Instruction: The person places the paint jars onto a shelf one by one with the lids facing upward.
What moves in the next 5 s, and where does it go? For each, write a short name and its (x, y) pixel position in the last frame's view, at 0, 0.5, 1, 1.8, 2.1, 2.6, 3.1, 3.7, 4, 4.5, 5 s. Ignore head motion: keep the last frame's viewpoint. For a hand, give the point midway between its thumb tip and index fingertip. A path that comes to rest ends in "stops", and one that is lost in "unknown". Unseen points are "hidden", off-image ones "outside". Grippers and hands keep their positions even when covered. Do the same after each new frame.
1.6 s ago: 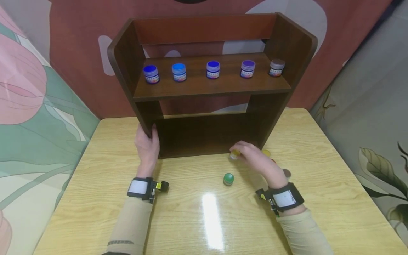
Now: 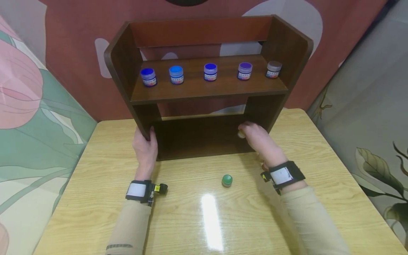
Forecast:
right hand: (246, 133) (246, 131) (247, 130) (249, 131) (249, 132) (249, 131) (248, 132) (244, 132) (234, 138) (228, 159) (224, 178)

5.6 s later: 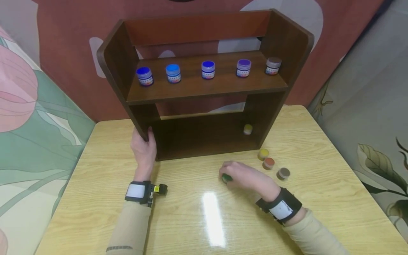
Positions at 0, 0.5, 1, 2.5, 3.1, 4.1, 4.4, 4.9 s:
paint jar with green lid: (226, 178) (225, 164) (227, 157) (228, 160) (227, 161) (227, 158) (228, 156) (231, 153)
right hand: (227, 182) (228, 167) (225, 159) (227, 161) (227, 162) (227, 160) (228, 158) (231, 154)

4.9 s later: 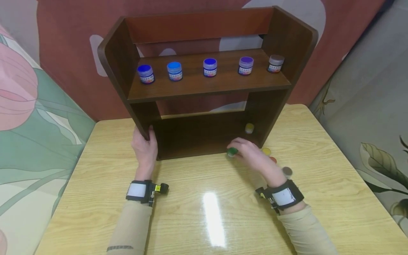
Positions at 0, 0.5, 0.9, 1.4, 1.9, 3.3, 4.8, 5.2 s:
paint jar with green lid: (232, 152) (234, 150) (235, 149) (236, 147) (236, 145) (232, 131) stops
right hand: (232, 153) (235, 150) (236, 149) (237, 145) (237, 143) (233, 130) stops

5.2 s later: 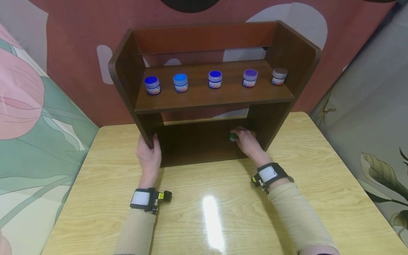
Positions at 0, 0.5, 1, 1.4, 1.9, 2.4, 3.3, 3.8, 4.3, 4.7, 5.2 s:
paint jar with yellow lid: hidden hidden hidden hidden (267, 160) (266, 160) (253, 161) (254, 161) (253, 162) (250, 159) (246, 155)
right hand: (235, 136) (235, 133) (240, 132) (252, 145) (265, 160) (266, 161) (253, 162) (252, 163) (252, 163) (250, 159) (246, 155)

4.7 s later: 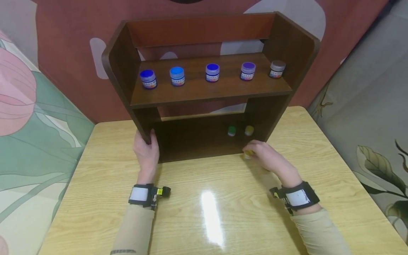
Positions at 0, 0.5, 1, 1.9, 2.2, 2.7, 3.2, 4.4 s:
paint jar with yellow lid: (248, 154) (244, 150) (238, 143) (223, 136) (220, 135) (215, 134) (211, 133) (209, 134)
right hand: (248, 154) (244, 150) (239, 142) (226, 135) (222, 135) (217, 134) (212, 134) (210, 134)

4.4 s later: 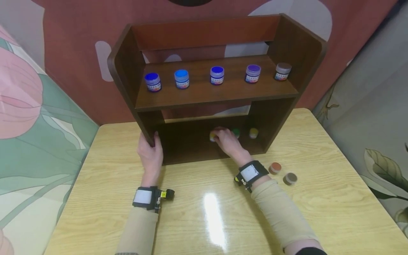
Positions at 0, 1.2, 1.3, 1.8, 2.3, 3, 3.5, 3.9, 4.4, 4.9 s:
paint jar with red-orange lid: (275, 168) (275, 168) (275, 168) (275, 168) (275, 168) (275, 169) (273, 166) (266, 165) stops
right hand: (214, 136) (222, 136) (225, 138) (242, 148) (266, 157) (277, 173) (272, 168) (265, 163) (263, 165) (261, 165)

